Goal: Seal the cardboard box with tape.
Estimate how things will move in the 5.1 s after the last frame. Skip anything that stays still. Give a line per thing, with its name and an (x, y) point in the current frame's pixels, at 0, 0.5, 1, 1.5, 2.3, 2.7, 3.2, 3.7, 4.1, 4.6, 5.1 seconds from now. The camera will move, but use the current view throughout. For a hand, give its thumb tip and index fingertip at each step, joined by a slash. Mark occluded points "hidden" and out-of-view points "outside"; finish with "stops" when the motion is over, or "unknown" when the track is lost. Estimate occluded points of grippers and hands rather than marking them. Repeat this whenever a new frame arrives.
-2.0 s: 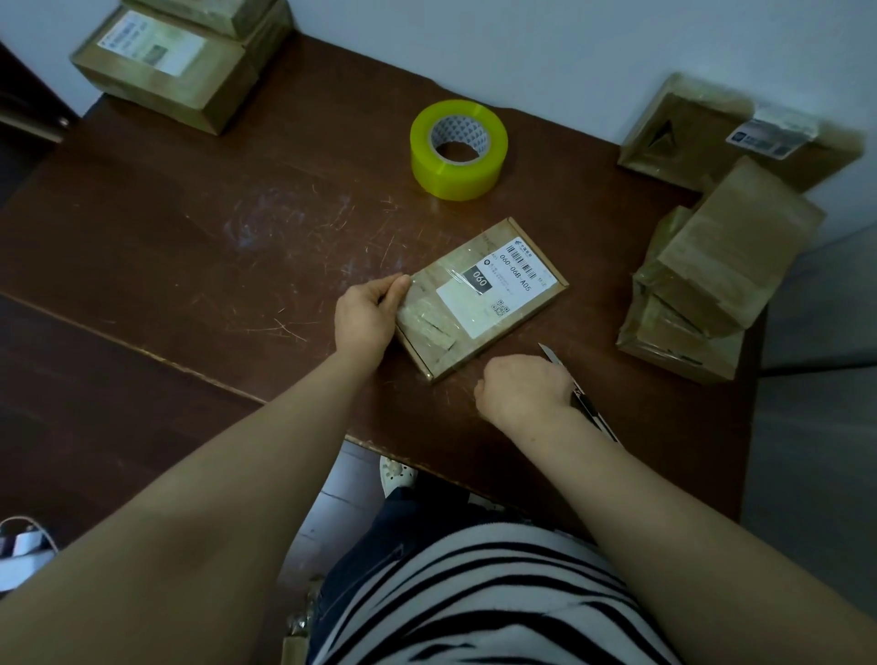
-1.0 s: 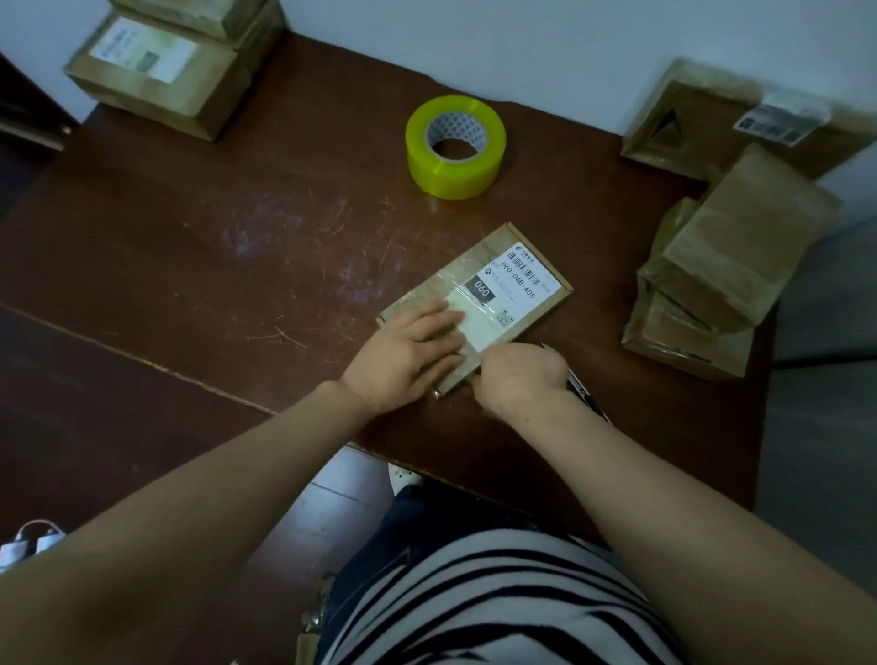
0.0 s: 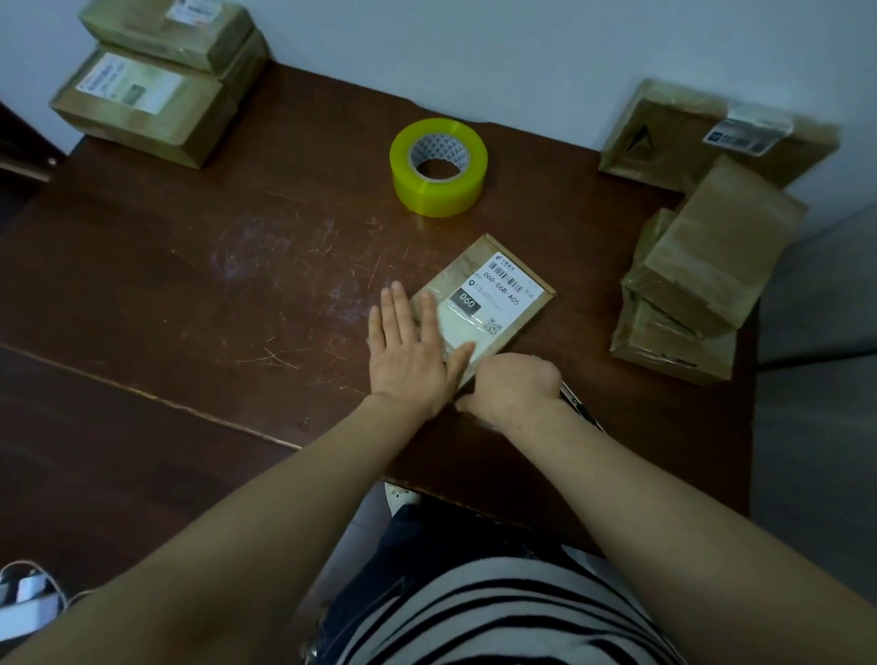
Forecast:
flat cardboard box with shipping label: (466, 313) (467, 314) (458, 298) (425, 274) (440, 256) (415, 265) (480, 323) stops
brownish clear tape roll: hidden (490, 422) (503, 415) (440, 353) (438, 365) (433, 358) (417, 325) (465, 407) (500, 453) (497, 449) (494, 446)
left hand: (468, 336)/(420, 285) (449, 334)/(406, 283) (447, 396)/(424, 306) (383, 289)/(401, 310) (439, 252)/(400, 204) (404, 352)/(364, 285) (383, 302)/(383, 308) (400, 309)/(399, 312) (402, 313)/(401, 322) (486, 320)/(437, 270) (467, 330)/(429, 273)
right hand: (458, 389)/(488, 390) (455, 390)/(486, 389) (452, 362)/(495, 390) (409, 316)/(429, 349) (412, 329)/(427, 349) (398, 315)/(416, 347) (404, 305)/(401, 322) (442, 363)/(448, 404) (467, 398)/(486, 442) (463, 393)/(482, 420) (464, 390)/(481, 408)

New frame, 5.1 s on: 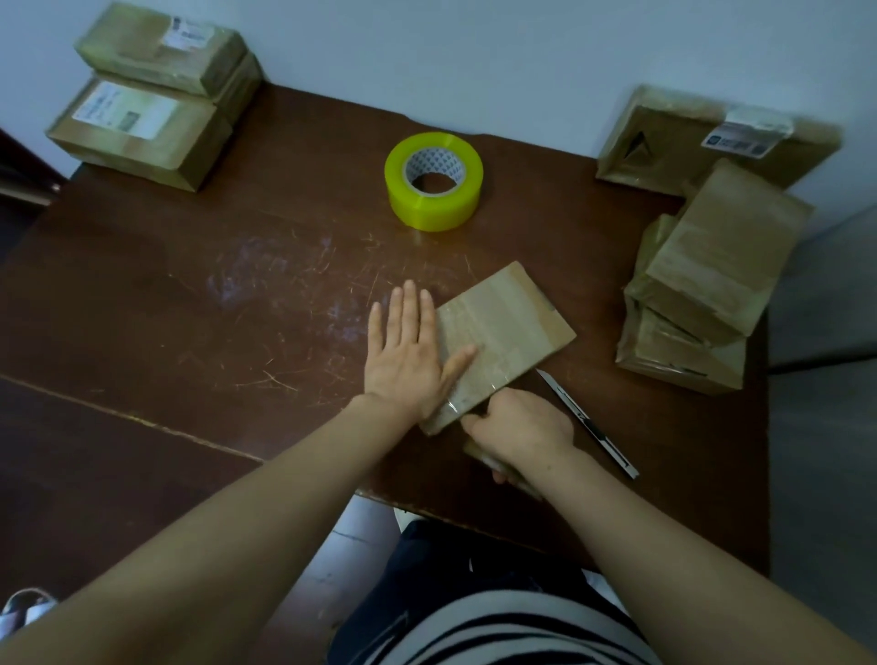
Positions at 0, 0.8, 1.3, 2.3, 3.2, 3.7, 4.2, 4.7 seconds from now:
flat cardboard box with shipping label: (480, 343) (479, 298) (470, 298) (451, 290) (442, 318) (444, 320) (441, 317) (437, 315)
brownish clear tape roll: (500, 466) (468, 381) (464, 394) (449, 366) (473, 435) hidden hidden hidden
left hand: (468, 346)/(427, 290) (429, 385)/(412, 300) (425, 375)/(404, 297) (394, 350)/(375, 300) (374, 309)/(359, 330) (376, 306)/(361, 327) (395, 279)/(356, 256) (416, 305)/(364, 262)
right hand: (466, 408)/(485, 426) (442, 329)/(447, 373) (441, 351)/(451, 387) (418, 315)/(421, 349) (441, 404)/(428, 346) (441, 406)/(456, 424) (444, 389)/(438, 394) (441, 382)/(436, 388)

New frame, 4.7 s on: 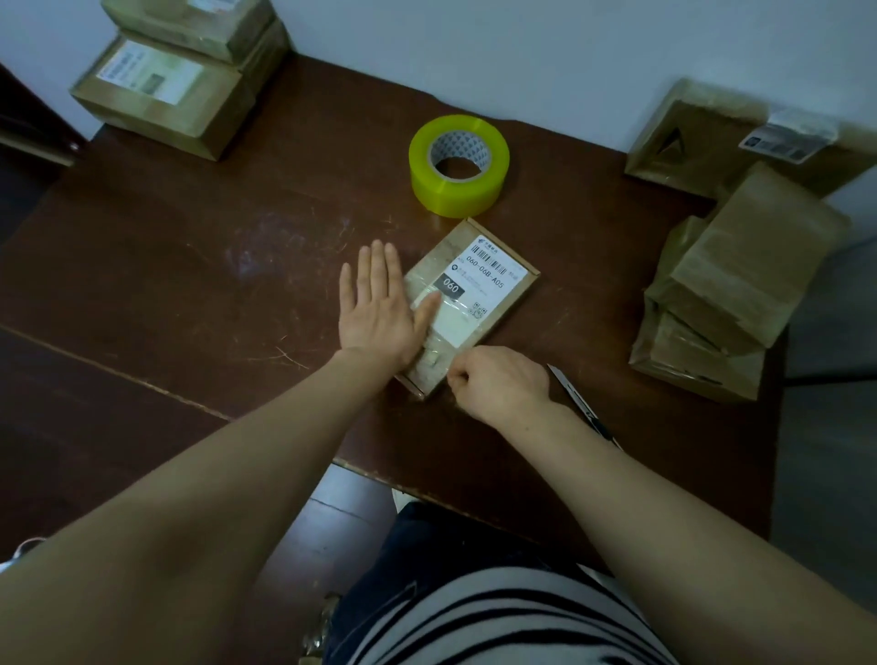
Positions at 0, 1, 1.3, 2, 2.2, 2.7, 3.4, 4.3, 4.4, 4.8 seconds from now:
brownish clear tape roll: hidden (485, 419) (500, 412) (470, 409) (467, 406) (466, 407) (394, 315) (476, 433) stops
left hand: (433, 293)/(382, 246) (441, 439)/(434, 349) (443, 411)/(441, 331) (430, 398)/(426, 320) (444, 278)/(429, 268) (441, 300)/(439, 255) (437, 388)/(349, 289) (437, 401)/(356, 287) (438, 405)/(357, 289) (453, 305)/(405, 256)
right hand: (453, 372)/(447, 377) (457, 370)/(459, 385) (455, 351)/(453, 369) (442, 359)/(472, 364) (441, 363)/(470, 364) (435, 355)/(460, 359) (384, 283)/(387, 276) (445, 394)/(438, 390) (447, 393)/(437, 387) (445, 386)/(439, 394)

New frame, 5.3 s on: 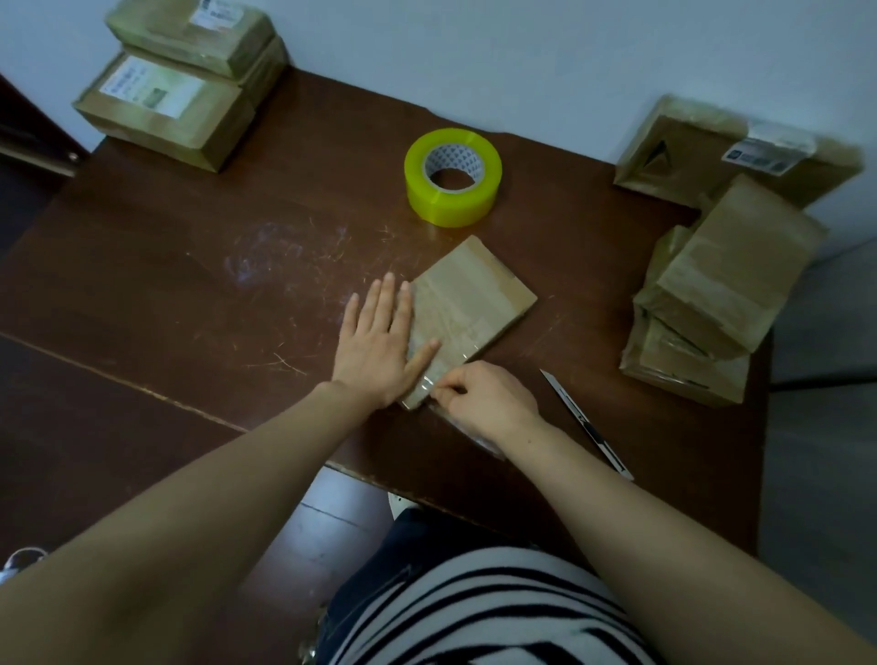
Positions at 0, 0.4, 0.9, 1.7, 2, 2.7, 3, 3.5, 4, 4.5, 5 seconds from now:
flat cardboard box with shipping label: (455, 315) (440, 310) (461, 303) (462, 292) (459, 294) (453, 312) (465, 322) (467, 318) stops
brownish clear tape roll: (469, 429) (469, 417) (471, 408) (432, 397) (429, 388) (396, 320) (399, 314) (470, 407) (474, 418) stops
left hand: (431, 337)/(400, 281) (420, 425)/(421, 348) (427, 390)/(413, 312) (442, 264)/(415, 308) (444, 254)/(408, 310) (374, 331)/(368, 302) (429, 388)/(350, 301) (442, 411)/(362, 297) (441, 412)/(383, 292) (483, 305)/(426, 256) (476, 334)/(440, 273)
right hand: (437, 390)/(434, 398) (431, 362)/(445, 357) (442, 350)/(470, 344) (414, 349)/(449, 352) (423, 386)/(423, 347) (367, 286)/(377, 265) (394, 287)/(401, 273) (441, 374)/(425, 350) (452, 404)/(453, 417) (453, 388)/(459, 406) (455, 392)/(466, 413)

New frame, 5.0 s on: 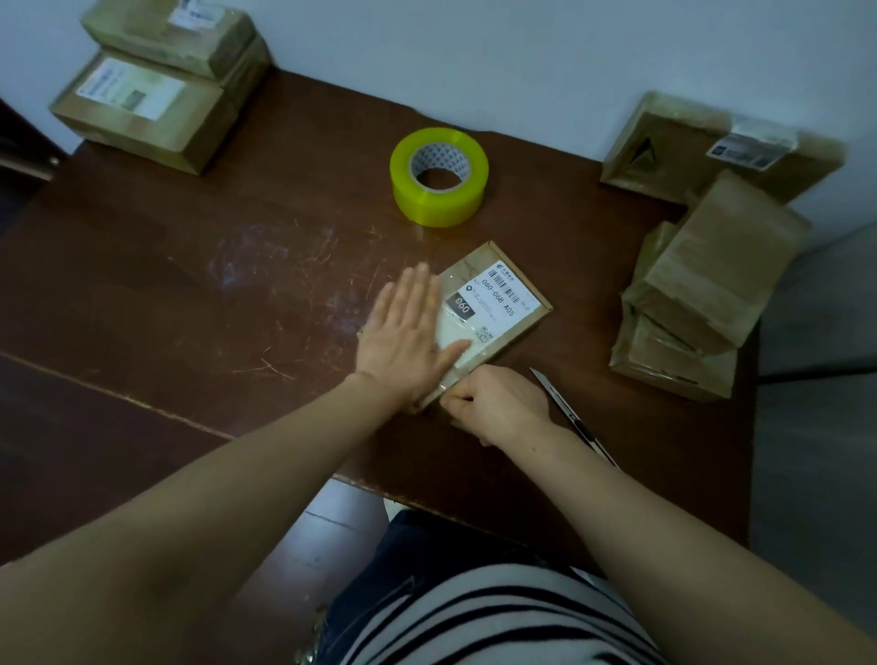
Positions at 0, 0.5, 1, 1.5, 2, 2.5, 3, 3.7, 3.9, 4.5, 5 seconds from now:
flat cardboard box with shipping label: (460, 319) (448, 312) (449, 310) (451, 298) stops
brownish clear tape roll: (463, 425) (486, 435) (474, 425) (459, 421) (441, 404) (422, 398) (430, 407) (446, 427) (446, 425) (446, 424) (448, 431)
slim utility knife: (575, 420) (575, 420) (575, 420) (575, 420) (568, 387) (561, 360) (408, 279) (441, 343) (441, 352) (495, 370) (555, 376)
left hand: (464, 334)/(427, 273) (466, 346)/(436, 290) (463, 364)/(442, 294) (405, 359)/(338, 329) (439, 358)/(431, 374) (420, 355)/(428, 363) (427, 365)/(438, 368) (426, 389)/(445, 388) (427, 388)/(448, 385) (428, 383)/(449, 386) (433, 374)/(454, 381)
right hand: (444, 392)/(456, 414) (450, 389)/(466, 415) (459, 397)/(463, 387) (451, 402)/(463, 378) (505, 403)/(489, 374) (550, 379)/(538, 366) (405, 295)/(413, 293) (448, 328)/(446, 329) (459, 336)/(453, 338) (500, 369)/(491, 362) (390, 359)/(361, 311)

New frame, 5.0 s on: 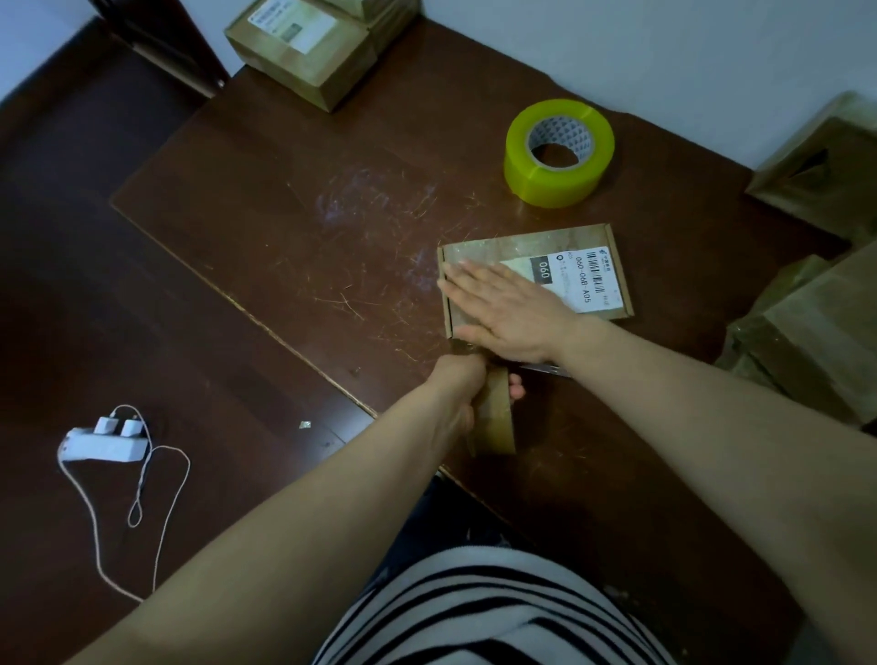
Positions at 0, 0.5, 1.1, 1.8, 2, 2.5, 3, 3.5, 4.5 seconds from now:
flat cardboard box with shipping label: (534, 281) (535, 281) (532, 287) (528, 302) (528, 302) (528, 302) (536, 298) (611, 303) (644, 316)
brownish clear tape roll: (492, 410) (472, 434) (421, 390) (413, 360) (446, 354) (572, 397) (672, 427) (682, 401) (712, 332)
left hand: (493, 352)/(512, 364) (478, 381)/(486, 396) (411, 343)/(429, 355) (403, 298)/(413, 308) (439, 284)/(450, 295) (592, 313)/(617, 348) (576, 349)/(542, 234) (632, 340)/(580, 225) (665, 230)/(665, 294)
right hand: (455, 325)/(441, 272) (460, 341)/(448, 278) (424, 285)/(460, 231) (453, 268)/(452, 260) (457, 279)/(456, 311) (576, 347)/(585, 325) (702, 383)/(712, 378) (714, 368)/(714, 346) (697, 304)/(683, 279)

